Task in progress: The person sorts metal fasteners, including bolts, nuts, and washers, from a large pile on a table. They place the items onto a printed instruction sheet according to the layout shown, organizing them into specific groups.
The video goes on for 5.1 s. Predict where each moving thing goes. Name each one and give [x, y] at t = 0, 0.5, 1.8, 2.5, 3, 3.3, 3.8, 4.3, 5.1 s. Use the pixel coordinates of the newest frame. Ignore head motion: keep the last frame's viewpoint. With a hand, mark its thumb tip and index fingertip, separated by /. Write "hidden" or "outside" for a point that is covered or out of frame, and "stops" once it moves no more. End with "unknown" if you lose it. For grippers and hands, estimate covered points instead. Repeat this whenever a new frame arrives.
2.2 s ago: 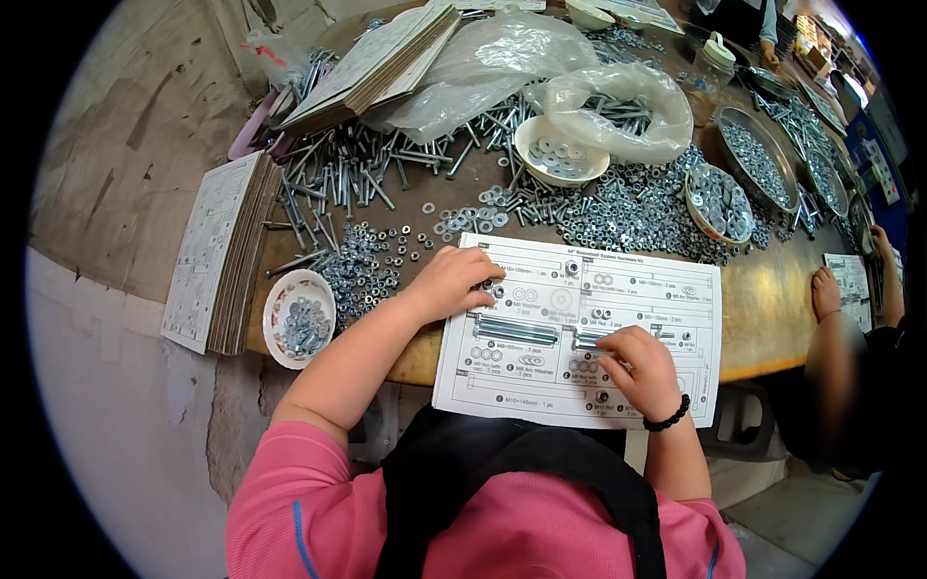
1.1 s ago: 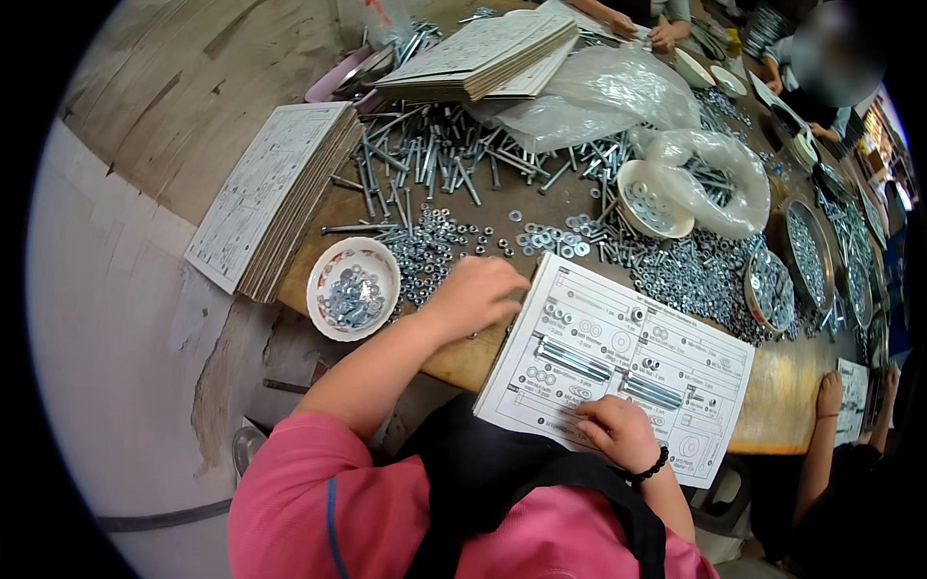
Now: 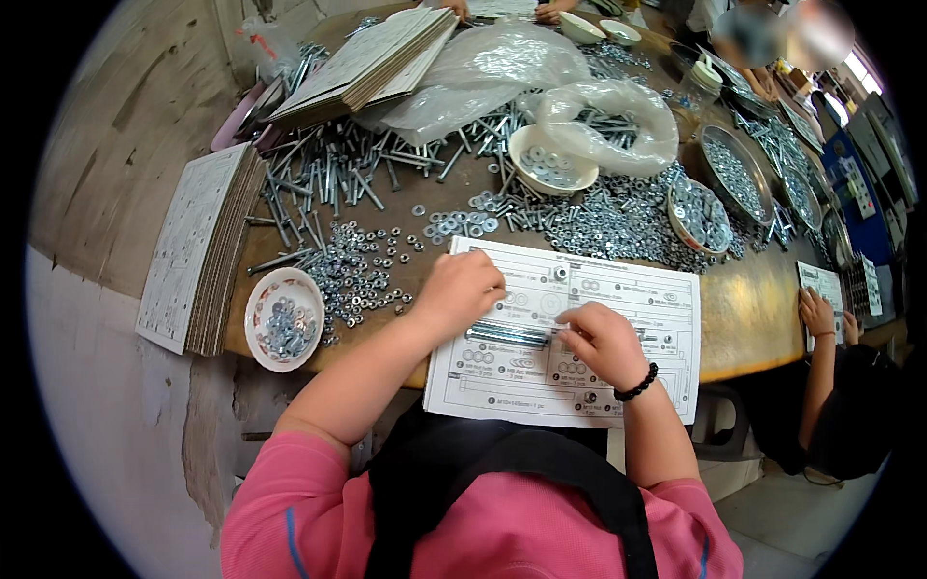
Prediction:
small flat washers: [403, 305] [512, 297] stops
left hand: [500, 297]/[496, 291] [497, 299]/[506, 291] [423, 327]/[431, 315] [420, 327]/[429, 315] [420, 324]/[429, 314] [418, 323]/[427, 313] [418, 326]/[428, 315] [366, 273]/[364, 260] [279, 201]/[284, 216]
right hand: [560, 336]/[562, 327] [540, 314]/[529, 305] [552, 201]/[552, 193] [560, 304]/[561, 301] [568, 274]/[571, 267] [584, 168]/[579, 157] [570, 316]/[554, 309] [586, 315]/[574, 302] [564, 340]/[556, 325]

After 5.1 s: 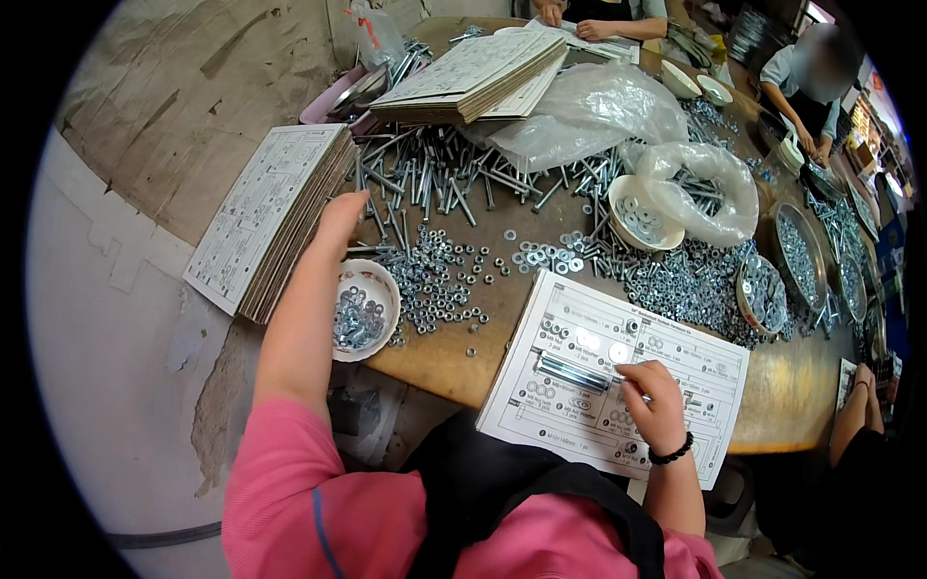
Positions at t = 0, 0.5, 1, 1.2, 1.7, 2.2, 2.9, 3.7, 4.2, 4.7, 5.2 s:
long hex bolt: hidden [604, 366] [551, 419] [562, 424] stops
left hand: [367, 191]/[369, 207] [557, 406]/[544, 395] [512, 421]/[523, 399] [505, 418]/[519, 396] [502, 418]/[514, 400] [500, 366]/[504, 357] [499, 368]/[504, 361] [500, 360]/[506, 355] [503, 361]/[508, 355] [504, 360]/[508, 354] [499, 375]/[506, 353]
right hand: [623, 389]/[619, 374] [589, 379]/[576, 371] [565, 431]/[562, 418] [629, 419]/[631, 409] [616, 446]/[618, 438] [708, 291]/[711, 283] [708, 200]/[706, 202] [572, 293]/[574, 280] [576, 308]/[572, 295] [632, 329]/[632, 321] [719, 410]/[725, 396]

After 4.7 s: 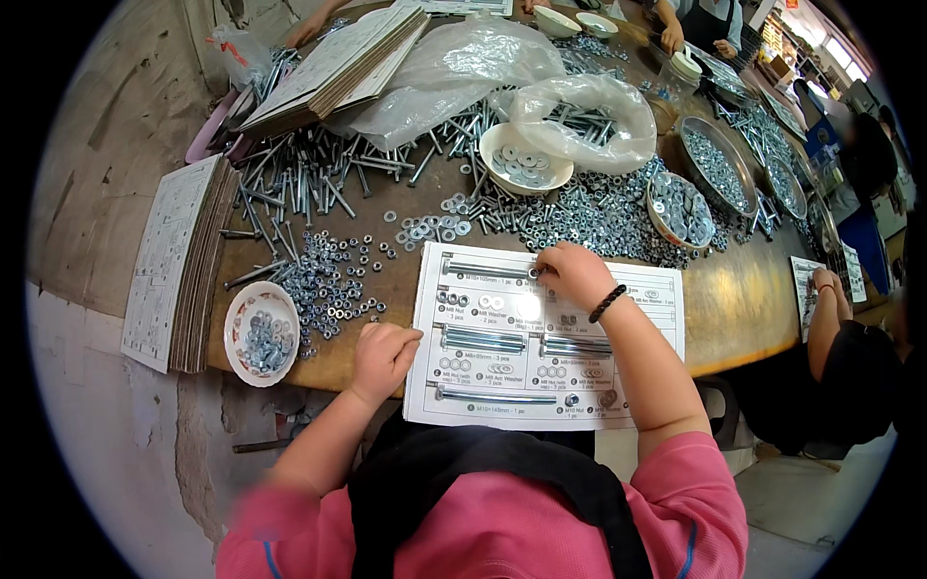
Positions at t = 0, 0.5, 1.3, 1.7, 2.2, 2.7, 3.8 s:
printed instruction sheet: [545, 339] [546, 344] [544, 339] [555, 340] [630, 346] [682, 352] [715, 334]
medium hex bolt: [487, 269] [483, 269] [486, 270] [712, 290] stops
left hand: [416, 344]/[418, 337] [415, 360]/[414, 336] [488, 293]/[483, 269] [407, 346]/[408, 313] [536, 353]/[536, 330] [619, 372]/[627, 346] [555, 364]/[572, 346]
right hand: [542, 279]/[540, 271] [663, 339]/[666, 323] [671, 403]/[678, 386] [673, 396]/[672, 383] [728, 406]/[724, 392] [700, 408]/[695, 393] [773, 353]/[776, 332]

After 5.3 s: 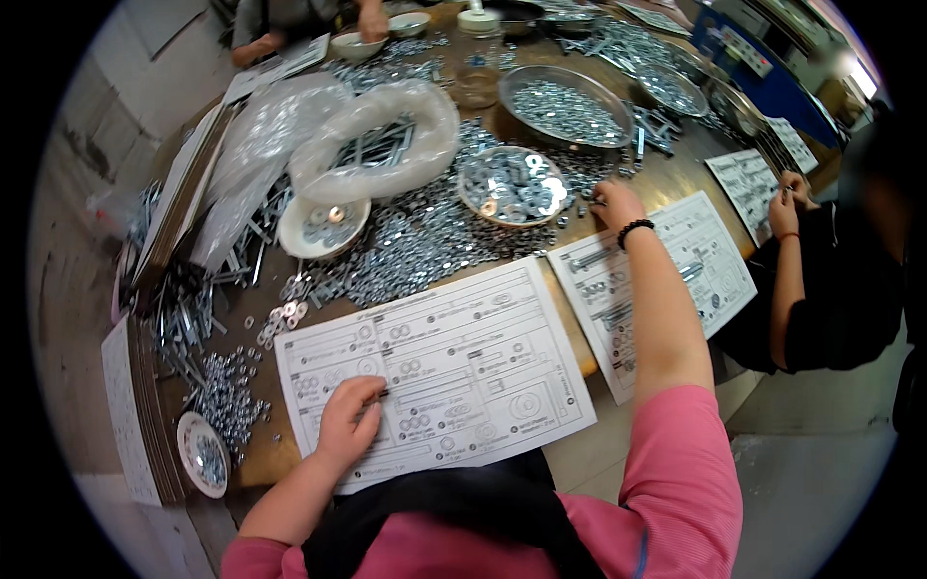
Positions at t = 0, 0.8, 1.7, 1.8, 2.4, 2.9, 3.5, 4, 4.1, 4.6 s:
large hex nut: [598, 200] [371, 325] [363, 333] stops
large flat washer: hidden hidden hidden hidden [341, 240] [325, 292] [372, 367] stops
medium flat washer: hidden hidden hidden hidden hidden [269, 320] [359, 364] [468, 402] [501, 421] [492, 419]
left hand: [376, 409]/[382, 386] [321, 421]/[316, 399] [317, 421]/[315, 401] [318, 420]/[315, 400] [319, 421]/[317, 404] [272, 329]/[265, 310] [262, 312]/[261, 307] [459, 402]/[466, 395] [493, 418]/[497, 413] [471, 415]/[485, 405]
right hand: [594, 207]/[595, 196] [385, 331]/[380, 320] [435, 352]/[435, 334] [426, 332]/[425, 312] [356, 256]/[358, 241] [341, 293]/[339, 287] [401, 372]/[386, 365] [490, 343]/[481, 322] [510, 355]/[500, 334] [510, 430]/[512, 417]

